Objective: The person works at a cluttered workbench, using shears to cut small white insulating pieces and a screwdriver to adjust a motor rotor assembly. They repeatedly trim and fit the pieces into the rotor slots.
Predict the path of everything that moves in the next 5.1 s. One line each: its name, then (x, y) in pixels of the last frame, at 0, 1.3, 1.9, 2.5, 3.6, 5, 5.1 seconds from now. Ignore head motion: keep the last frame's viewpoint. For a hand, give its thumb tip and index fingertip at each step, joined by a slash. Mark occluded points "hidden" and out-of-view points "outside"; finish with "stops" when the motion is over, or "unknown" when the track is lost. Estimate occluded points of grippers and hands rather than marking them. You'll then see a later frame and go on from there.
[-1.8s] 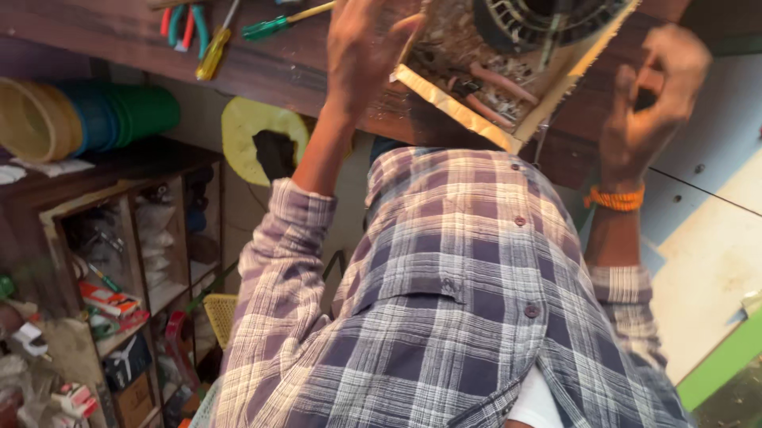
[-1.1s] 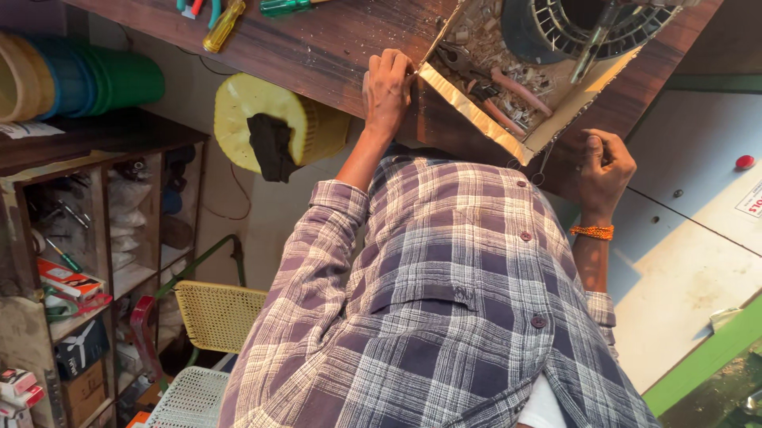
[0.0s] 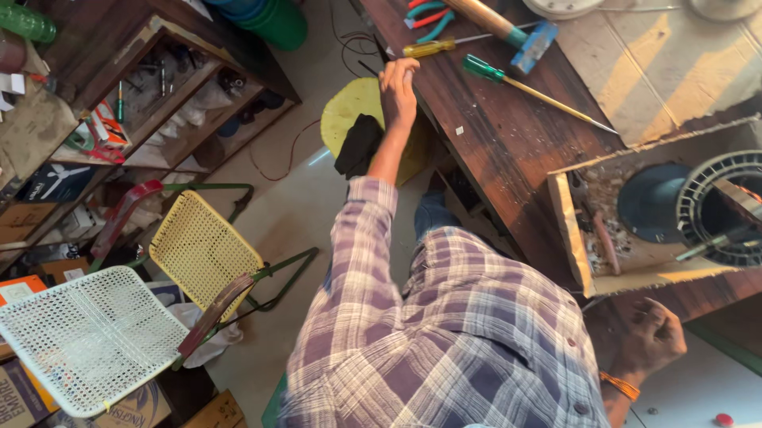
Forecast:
metal scissors: (592, 304) hidden (562, 318) (589, 296) (589, 328) hidden hidden
small white insulating piece: hidden (459, 49) (608, 153) (610, 246) (599, 236) (601, 252) (600, 247)
left hand: (421, 45)/(430, 30) (449, 35)/(462, 32) (609, 152)/(622, 142) (612, 238)/(614, 236) (593, 228)/(589, 228) (591, 250)/(593, 248) (593, 245)/(593, 242)
right hand: (667, 297)/(649, 293) (546, 296)/(573, 301) (532, 333)/(570, 338) (538, 329)/(541, 294) (557, 330)/(570, 331) (606, 262)/(620, 259) (602, 260)/(619, 253)

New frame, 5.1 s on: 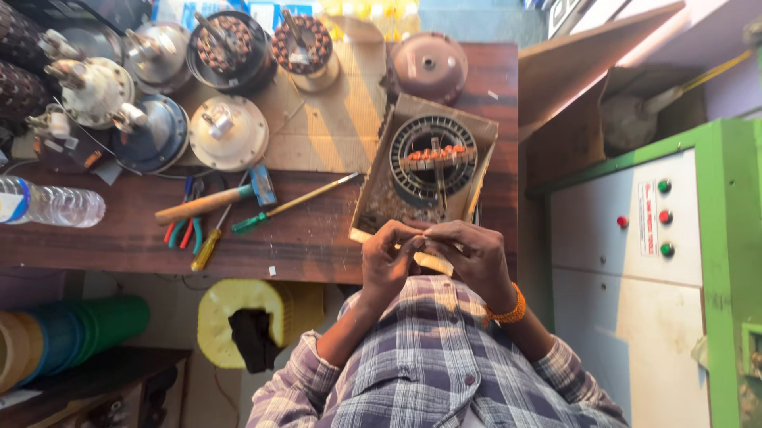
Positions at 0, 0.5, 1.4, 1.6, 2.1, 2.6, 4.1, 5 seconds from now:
small white insulating piece: (423, 238) (432, 223) (429, 237) (429, 235) (423, 230) (425, 232) (457, 143) (450, 146)
copper-wound motor rotor with shaft: (437, 158) (437, 158) (437, 158) (437, 158) (437, 158) (437, 158) (443, 137) (442, 138)
left hand: (422, 238)/(420, 237) (434, 224)/(433, 220) (424, 237)/(426, 235) (426, 234)/(427, 235) (425, 228)/(420, 230) (420, 241)/(421, 229) (454, 149)/(450, 92) (445, 154)/(444, 141)
right hand: (430, 244)/(430, 232) (442, 219)/(439, 217) (431, 240)/(435, 234) (431, 239)/(435, 233) (431, 229)/(426, 225) (431, 231)/(430, 233) (462, 147)/(464, 143) (455, 148)/(458, 144)

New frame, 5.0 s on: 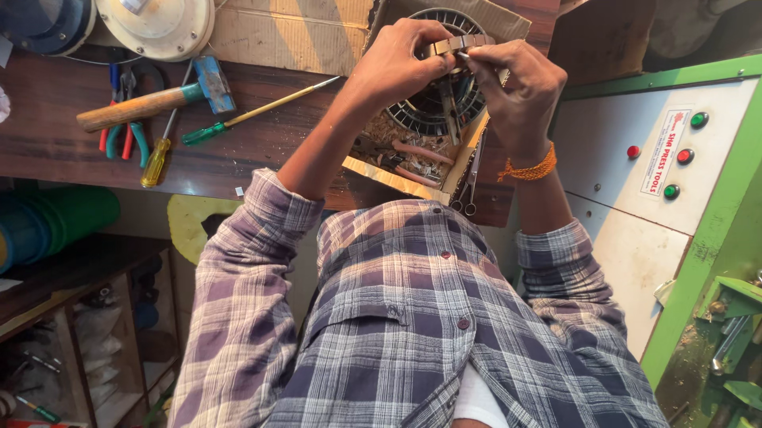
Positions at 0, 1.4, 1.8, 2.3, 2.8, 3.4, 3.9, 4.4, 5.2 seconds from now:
small white insulating piece: (463, 53) (482, 59) (481, 49) (481, 51) (476, 54) (476, 49) (470, 51) hidden hidden
copper-wound motor rotor with shaft: (455, 48) (481, 47) (477, 40) (480, 42) (471, 45) (473, 40) (467, 45) (467, 86) (458, 87)
left hand: (454, 61)/(454, 40) (483, 66)/(477, 46) (475, 61)/(471, 46) (479, 62)/(466, 48) (472, 65)/(464, 49) (468, 61)/(460, 48) (462, 65)/(455, 47) (448, 103)/(464, 74) (457, 109)/(450, 75)
right hand: (468, 56)/(474, 51) (498, 72)/(487, 60) (491, 66)/(480, 51) (493, 72)/(482, 57) (494, 77)/(478, 57) (489, 73)/(477, 52) (483, 77)/(471, 58) (470, 102)/(477, 92) (465, 107)/(472, 76)

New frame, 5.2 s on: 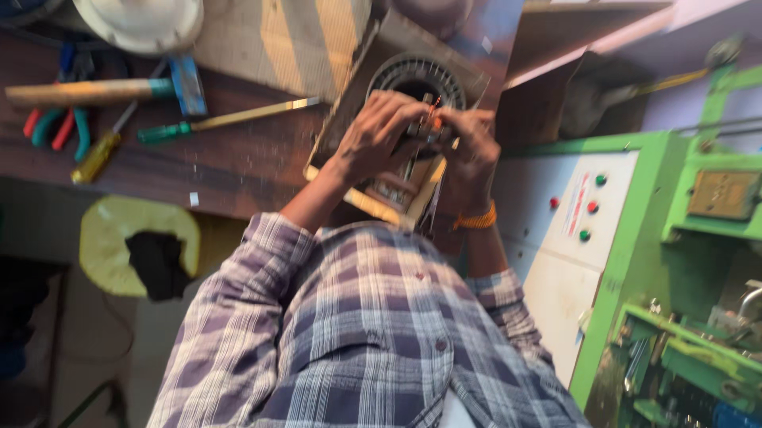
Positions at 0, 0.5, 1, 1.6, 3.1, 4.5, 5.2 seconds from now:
metal scissors: (430, 216) (430, 216) (430, 216) (430, 216) hidden (438, 254) (410, 237)
small white insulating piece: hidden hidden hidden hidden (413, 205) (410, 197) (410, 187)
left hand: (426, 142)/(424, 111) (430, 139)/(421, 111) (425, 149)/(417, 120) (406, 165)/(423, 132) (405, 212)/(410, 198) (405, 191)/(407, 191) (405, 183)/(405, 184)
right hand: (431, 143)/(441, 116) (423, 137)/(440, 111) (429, 145)/(438, 116) (452, 168)/(441, 159) (417, 210)/(416, 211) (421, 290)/(413, 264) (403, 294)/(389, 262)

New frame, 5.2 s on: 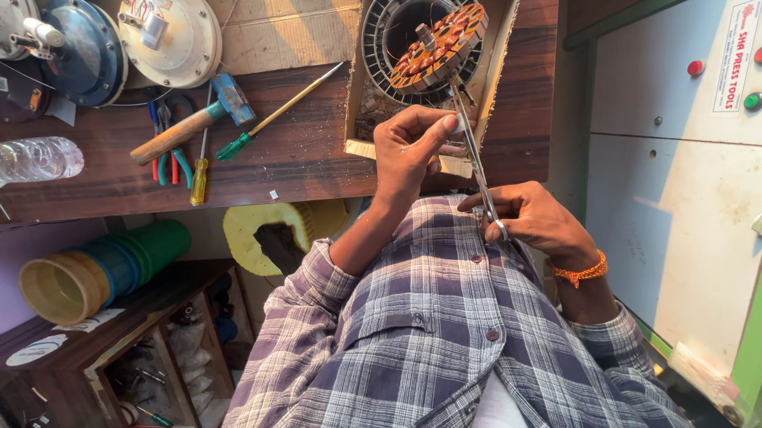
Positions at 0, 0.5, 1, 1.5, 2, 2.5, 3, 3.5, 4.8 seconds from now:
metal scissors: (480, 176) (488, 182) (536, 146) (497, 158) (481, 164) (474, 182) (475, 183) (538, 145) (480, 177)
small white insulating piece: (458, 124) (463, 128) (457, 129) (447, 132) (449, 136) (446, 146) (449, 142) (430, 115) (452, 133)
left hand: (450, 121)/(454, 121) (453, 126)/(459, 125) (446, 131)/(451, 133) (438, 135)/(442, 126) (439, 138)/(441, 120) (438, 142)/(446, 134) (440, 137)/(447, 131) (431, 120)/(440, 113) (444, 133)/(452, 126)
right hand: (482, 239)/(463, 208) (490, 245)/(472, 213) (506, 214)/(493, 182) (485, 217)/(469, 187) (481, 240)/(454, 196) (478, 261)/(453, 216) (478, 252)/(461, 218) (499, 217)/(493, 184) (479, 245)/(465, 209)

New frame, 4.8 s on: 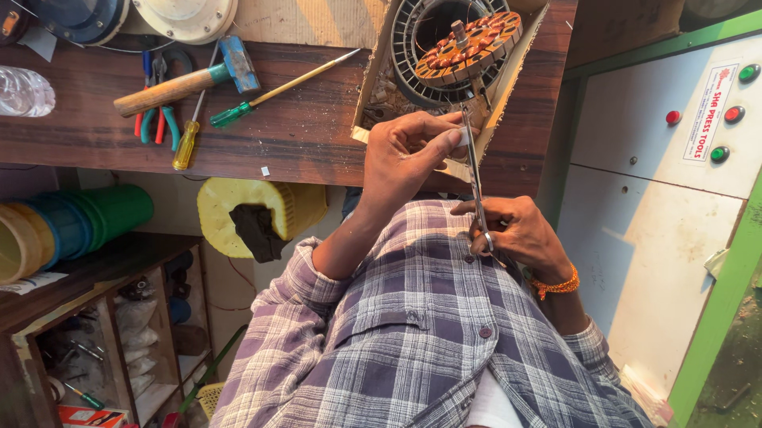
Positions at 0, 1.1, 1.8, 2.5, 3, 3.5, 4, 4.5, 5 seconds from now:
metal scissors: (475, 184) hidden hidden (491, 161) (491, 161) (491, 161) (491, 161) hidden hidden
small white insulating piece: (461, 136) (473, 171) (476, 149) outside hidden hidden hidden (487, 74) (494, 93)
left hand: (454, 134)/(461, 129) (466, 166)/(464, 144) (466, 170)/(476, 139) (402, 73)/(412, 51) (450, 28)/outside (463, 72)/(459, 19) (453, 68)/(459, 19) (476, 75)/(481, 38) (482, 85)/(491, 50)
right hand: (467, 250)/(457, 214) (494, 180)/(494, 162) (487, 144)/(483, 144) outside (518, 97)/(521, 93) (539, 65)/(547, 62) (480, 64)/(485, 60) (486, 74)/(498, 70) (498, 88)/(509, 88)

